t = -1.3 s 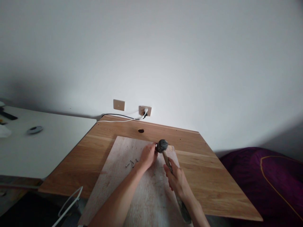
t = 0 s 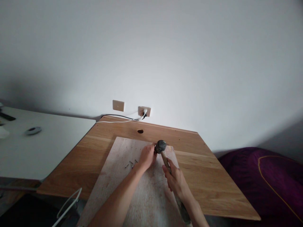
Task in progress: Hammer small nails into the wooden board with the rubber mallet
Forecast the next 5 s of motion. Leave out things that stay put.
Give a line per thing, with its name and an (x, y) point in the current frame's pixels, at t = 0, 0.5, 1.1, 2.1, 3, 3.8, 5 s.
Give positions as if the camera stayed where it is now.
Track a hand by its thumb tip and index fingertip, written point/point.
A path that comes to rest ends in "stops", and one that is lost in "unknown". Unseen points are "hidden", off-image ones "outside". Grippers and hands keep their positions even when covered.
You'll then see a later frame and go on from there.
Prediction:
rubber mallet with wooden handle: (165, 161) (167, 159) (166, 161) (174, 163) (175, 167) stops
left hand: (154, 153)/(158, 147) (155, 152)/(159, 147) (154, 152)/(158, 146) (157, 153)/(159, 147) (157, 152)/(160, 147) (154, 173)/(163, 176) (145, 152)/(148, 147)
right hand: (164, 165)/(163, 159) (165, 163)/(165, 157) (164, 165)/(164, 159) (171, 167)/(171, 162) (175, 172)/(174, 167) stops

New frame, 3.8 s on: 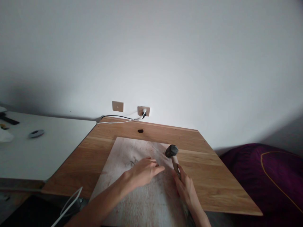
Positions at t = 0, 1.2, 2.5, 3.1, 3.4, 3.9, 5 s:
small metal nail: hidden (146, 147) (157, 154) (153, 147) stops
left hand: (154, 171)/(163, 174) (145, 151)/(148, 146) (156, 157)/(160, 154) (151, 149)/(154, 149) stops
right hand: (174, 169)/(173, 164) (174, 169)/(173, 165) (175, 170)/(173, 165) (174, 169)/(174, 165) (174, 169)/(173, 165) (174, 169)/(173, 165) (171, 164)/(171, 160)

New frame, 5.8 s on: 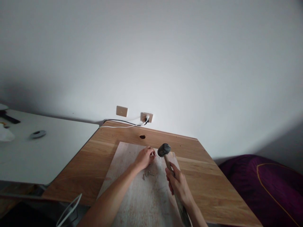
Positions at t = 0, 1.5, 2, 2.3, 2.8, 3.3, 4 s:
left hand: (155, 156)/(155, 157) (154, 157)/(157, 150) stops

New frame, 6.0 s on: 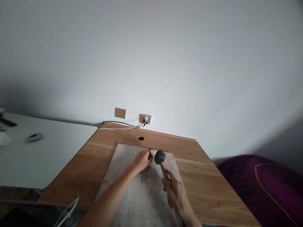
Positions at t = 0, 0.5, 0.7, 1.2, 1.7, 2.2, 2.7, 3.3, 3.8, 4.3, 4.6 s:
rubber mallet with wooden handle: (165, 172) (168, 181) stops
small metal nail: hidden hidden hidden hidden hidden hidden (146, 168) (144, 159) (148, 150) (147, 153) (147, 153)
left hand: (151, 159)/(154, 151) (150, 159)/(155, 150) (151, 160)/(155, 151) (151, 159)/(155, 151) (149, 166)/(154, 156) (142, 167)/(149, 165) (142, 169)/(145, 169) (144, 160)/(145, 162) (148, 152)/(147, 153) (147, 155)/(146, 156) (147, 155)/(146, 156)
right hand: (163, 177)/(163, 170) (167, 186)/(166, 181) (168, 187)/(167, 181) stops

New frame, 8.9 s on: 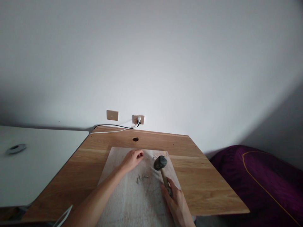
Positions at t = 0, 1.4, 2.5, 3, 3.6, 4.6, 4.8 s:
rubber mallet with wooden handle: (165, 178) (165, 178) (164, 178) (165, 178) (165, 178) (163, 169) (157, 165)
left hand: (142, 157)/(143, 157) (143, 157)/(144, 157) (143, 157)/(143, 158) (143, 157)/(142, 159) (143, 157)/(143, 159) (141, 158)/(143, 157) (144, 161)/(143, 149)
right hand: (163, 184)/(163, 179) (163, 184)/(163, 179) (163, 185)/(163, 179) (163, 185)/(164, 179) (163, 184)/(163, 179) (161, 177)/(162, 168) (155, 171)/(155, 161)

